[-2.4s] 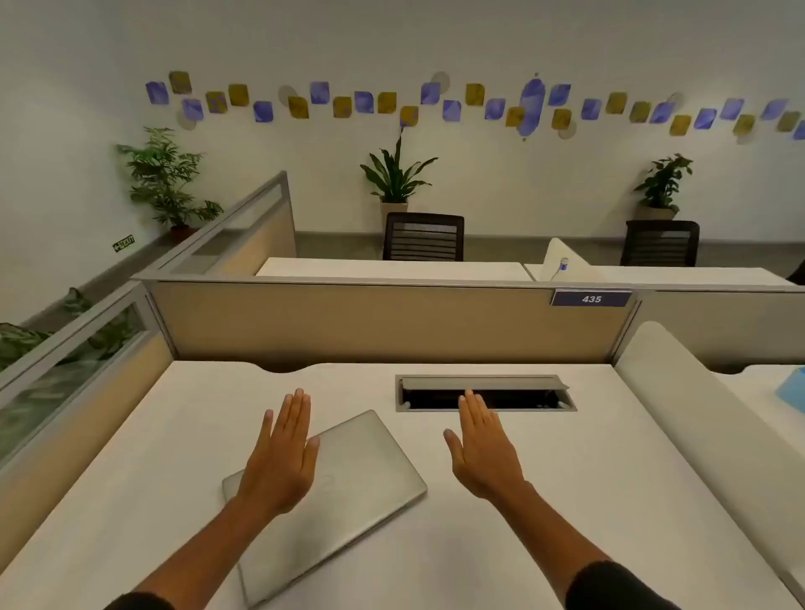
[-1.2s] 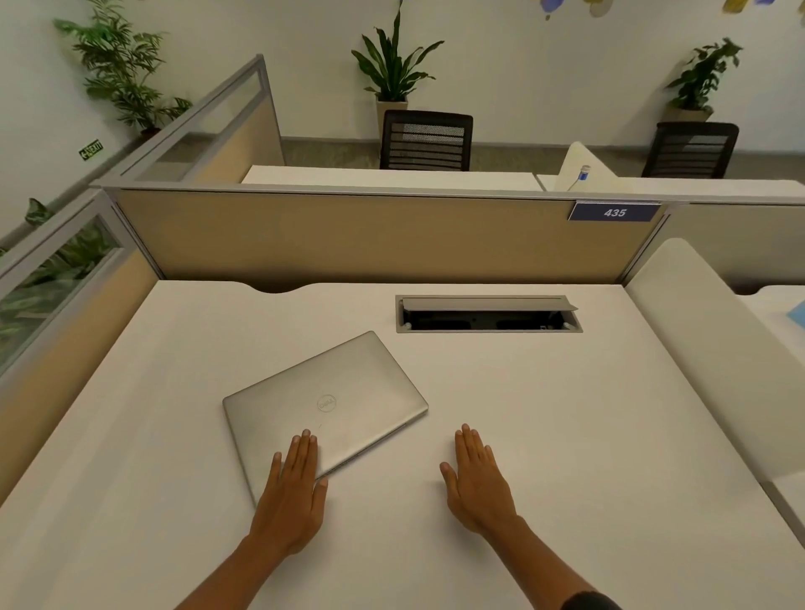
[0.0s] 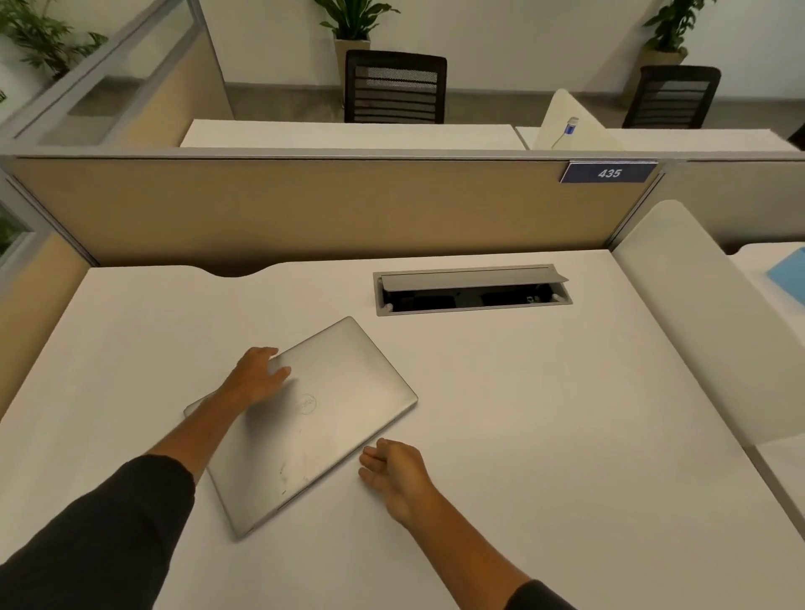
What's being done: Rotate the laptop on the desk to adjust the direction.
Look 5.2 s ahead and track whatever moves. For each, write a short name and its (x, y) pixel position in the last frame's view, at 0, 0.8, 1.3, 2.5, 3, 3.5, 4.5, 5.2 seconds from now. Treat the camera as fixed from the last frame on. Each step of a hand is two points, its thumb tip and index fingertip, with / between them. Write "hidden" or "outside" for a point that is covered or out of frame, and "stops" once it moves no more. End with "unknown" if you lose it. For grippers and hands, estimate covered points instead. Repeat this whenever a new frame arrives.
silver Dell laptop: (306, 406) (304, 407) (311, 414) (346, 423) (346, 424) (347, 424) (369, 424) (391, 427)
left hand: (289, 372)/(274, 357) (262, 381)/(272, 378) (260, 401)/(258, 400) (295, 456)/(292, 462) (276, 408)/(272, 409) (269, 385)/(265, 361) (278, 415)/(274, 401) (293, 469)/(291, 463)
right hand: (378, 452)/(373, 449) (366, 448)/(356, 436) (370, 420)/(377, 422) (381, 378)/(385, 380) (413, 445)/(418, 441) (438, 494)/(445, 483) (473, 446)/(473, 443) (477, 389)/(478, 394)

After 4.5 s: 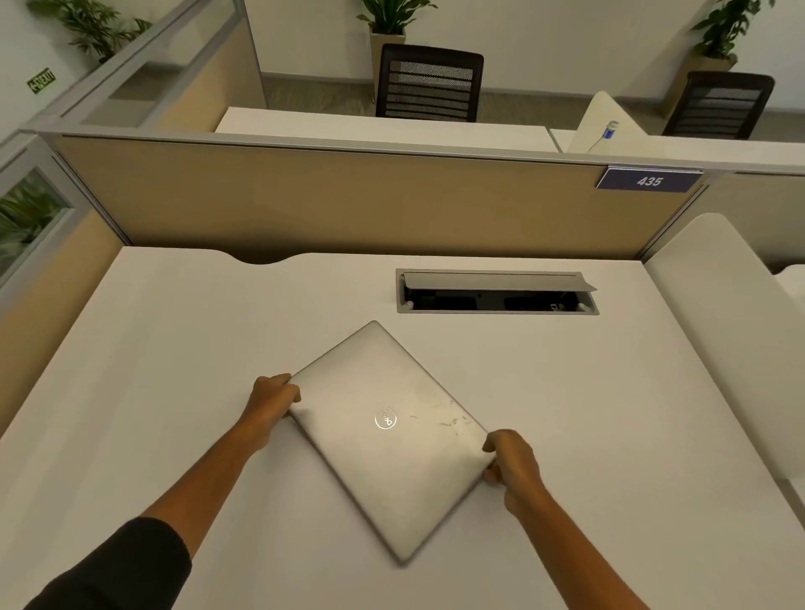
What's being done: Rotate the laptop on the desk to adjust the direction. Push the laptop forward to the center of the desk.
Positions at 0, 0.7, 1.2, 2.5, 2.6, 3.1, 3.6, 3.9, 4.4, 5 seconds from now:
silver Dell laptop: (385, 421) (406, 426) (413, 432) (421, 425) (424, 419) (436, 390) (440, 379) stops
left hand: (294, 404)/(292, 390) (307, 459)/(305, 454) (311, 489)/(309, 485) (338, 421)/(325, 414) (340, 423)/(326, 413) (358, 401)/(352, 394) (368, 385)/(365, 375) (367, 381)/(363, 375) (369, 381)/(362, 372) (364, 383)/(350, 372)
right hand: (489, 453)/(488, 449) (496, 395)/(496, 400) (497, 391)/(499, 394) (525, 429)/(515, 455) (527, 415)/(514, 441) (529, 375)/(522, 400) (530, 365)/(522, 390) stops

